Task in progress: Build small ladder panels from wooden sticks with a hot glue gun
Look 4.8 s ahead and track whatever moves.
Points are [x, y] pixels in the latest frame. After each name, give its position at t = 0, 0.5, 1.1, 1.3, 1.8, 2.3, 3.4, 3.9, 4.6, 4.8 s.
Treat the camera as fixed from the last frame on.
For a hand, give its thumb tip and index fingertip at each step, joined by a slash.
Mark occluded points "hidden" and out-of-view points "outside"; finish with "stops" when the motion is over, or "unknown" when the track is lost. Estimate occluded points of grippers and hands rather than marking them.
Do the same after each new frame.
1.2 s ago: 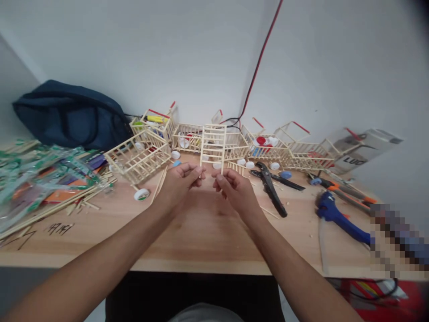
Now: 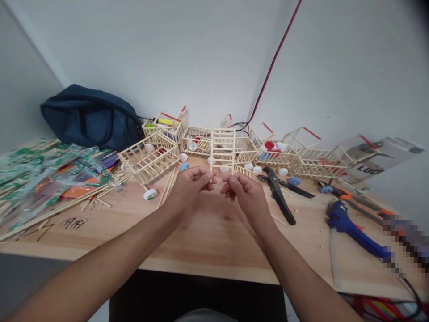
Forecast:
wooden stick ladder panel: [223, 149] [223, 150] [223, 151] [223, 152] [224, 152] [224, 152] [226, 158] [230, 168] [233, 159] [226, 144]
left hand: [217, 172]/[215, 179] [218, 174]/[215, 179] [216, 173]/[218, 175] [217, 174]/[217, 177] [216, 175]/[215, 178] [218, 178]/[216, 180] [221, 183]/[216, 186] [223, 187]/[218, 190] [224, 185]/[219, 188] [217, 173]/[212, 175]
right hand: [230, 176]/[224, 182] [229, 176]/[224, 184] [230, 176]/[225, 182] [231, 175]/[222, 180] [229, 177]/[224, 182] [230, 176]/[225, 183] [259, 166]/[251, 168] [343, 189]/[337, 191] [268, 213]/[262, 211] [241, 207]/[234, 203]

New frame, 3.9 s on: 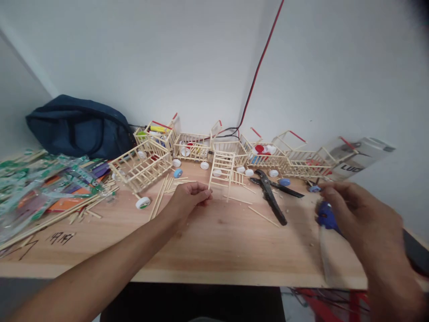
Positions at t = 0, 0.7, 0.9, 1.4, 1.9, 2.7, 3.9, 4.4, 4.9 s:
wooden stick ladder panel: [222, 173] [225, 164] [216, 151] [192, 134] [186, 128] [214, 157] [222, 166] [223, 167] [208, 152]
short wooden stick: hidden hidden hidden hidden hidden [231, 187] [218, 187] [217, 188] [226, 185]
left hand: [216, 192]/[211, 195] [217, 190]/[212, 193] [209, 178]/[205, 180] [189, 161]/[185, 161] [184, 159]/[180, 159] [208, 180]/[202, 182] [216, 189]/[211, 192] [216, 188]/[211, 192] [204, 176]/[200, 179]
right hand: [327, 189]/[322, 190] [261, 216]/[256, 214] [234, 211]/[228, 207] [199, 192]/[195, 195] [209, 200]/[206, 200] [232, 193]/[228, 193] [227, 189]/[225, 191] [226, 189]/[223, 193] [234, 189]/[230, 189]

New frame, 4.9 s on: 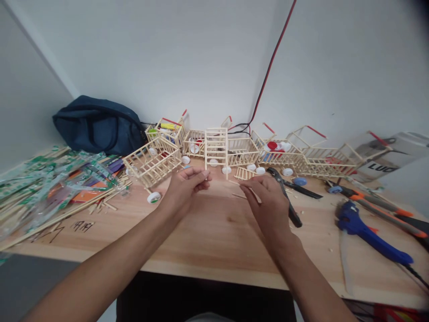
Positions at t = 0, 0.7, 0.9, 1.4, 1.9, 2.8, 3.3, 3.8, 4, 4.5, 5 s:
wooden stick ladder panel: [217, 148] [228, 158] [230, 160] [228, 161] [227, 159] [231, 160] [230, 161] [228, 161] [229, 162] [229, 162] [232, 160]
short wooden stick: [235, 182] [228, 183] [228, 182] [226, 183] [225, 181] [227, 181] [227, 184] stops
left hand: [212, 173]/[208, 175] [222, 182]/[218, 184] stops
right hand: [243, 186]/[239, 186] [238, 184]/[236, 186] [237, 183]/[235, 185] [233, 185]/[233, 183] [235, 180]/[229, 189] [235, 183]/[235, 190] [234, 184]/[236, 191] [232, 185]/[233, 193] stops

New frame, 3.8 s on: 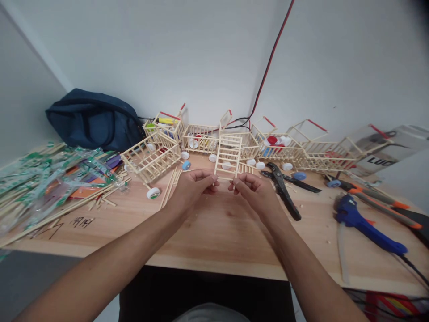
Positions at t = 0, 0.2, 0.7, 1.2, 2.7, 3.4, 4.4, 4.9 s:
wooden stick ladder panel: [229, 156] [229, 156] [229, 157] [232, 155] [232, 153] [223, 158] [224, 157] [220, 159]
short wooden stick: [225, 180] [225, 179] [224, 180] [225, 180] [212, 197] stops
right hand: [233, 180]/[233, 187] [232, 181]/[233, 188] [231, 183]/[232, 189] [232, 181]/[233, 188] [229, 180]/[229, 190] [225, 184]/[224, 195] [226, 184]/[226, 194] [222, 186]/[220, 196]

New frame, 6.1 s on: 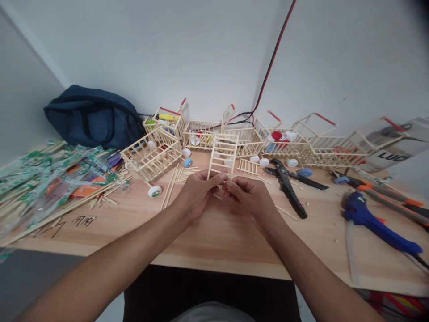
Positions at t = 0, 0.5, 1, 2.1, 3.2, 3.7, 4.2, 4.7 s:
wooden stick ladder panel: [223, 155] [227, 153] [224, 153] [220, 153] [221, 152] [224, 151] [231, 150] [227, 148]
right hand: [225, 181]/[227, 196] [236, 177]/[231, 187] [233, 177]/[229, 188] [228, 179]/[225, 190] [230, 178]/[226, 190] [232, 177]/[228, 187] [242, 174]/[235, 183] [236, 175]/[231, 179]

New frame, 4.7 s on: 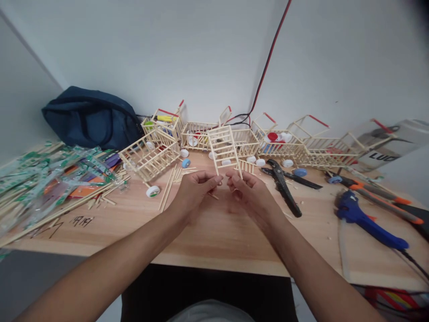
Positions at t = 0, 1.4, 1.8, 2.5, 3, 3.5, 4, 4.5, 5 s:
wooden stick ladder panel: [224, 148] [233, 157] [234, 161] [225, 167] stops
left hand: [227, 177]/[222, 184] [233, 186]/[230, 194] [232, 186]/[230, 195] [222, 176]/[219, 187] [222, 178]/[219, 188] [223, 180]/[221, 189] [223, 181]/[221, 190] [222, 176]/[219, 186] [222, 178]/[220, 186]
right hand: [232, 175]/[228, 179] [232, 176]/[232, 182] [231, 177]/[233, 183] [225, 181]/[230, 189] [224, 182]/[228, 190] [223, 183]/[227, 190] [223, 183]/[226, 190] [225, 181]/[224, 187] [226, 180]/[225, 187]

